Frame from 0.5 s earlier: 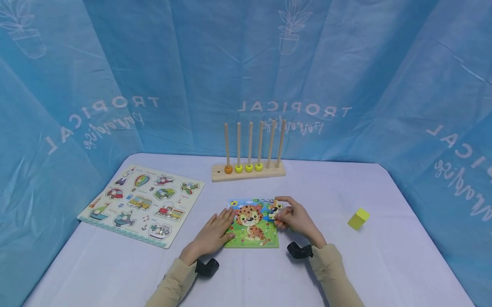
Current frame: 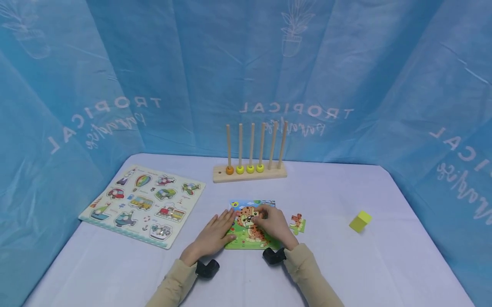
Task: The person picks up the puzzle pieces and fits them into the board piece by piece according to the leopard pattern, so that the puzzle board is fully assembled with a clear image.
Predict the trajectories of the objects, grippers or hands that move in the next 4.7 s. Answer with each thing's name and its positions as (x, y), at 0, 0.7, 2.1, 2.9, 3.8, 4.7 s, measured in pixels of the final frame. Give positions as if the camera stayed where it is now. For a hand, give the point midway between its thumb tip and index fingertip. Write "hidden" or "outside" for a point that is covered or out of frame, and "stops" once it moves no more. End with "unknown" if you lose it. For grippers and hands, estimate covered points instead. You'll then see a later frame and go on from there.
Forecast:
right hand: (247, 214) (247, 216) (247, 215) (275, 206) (292, 220) unknown

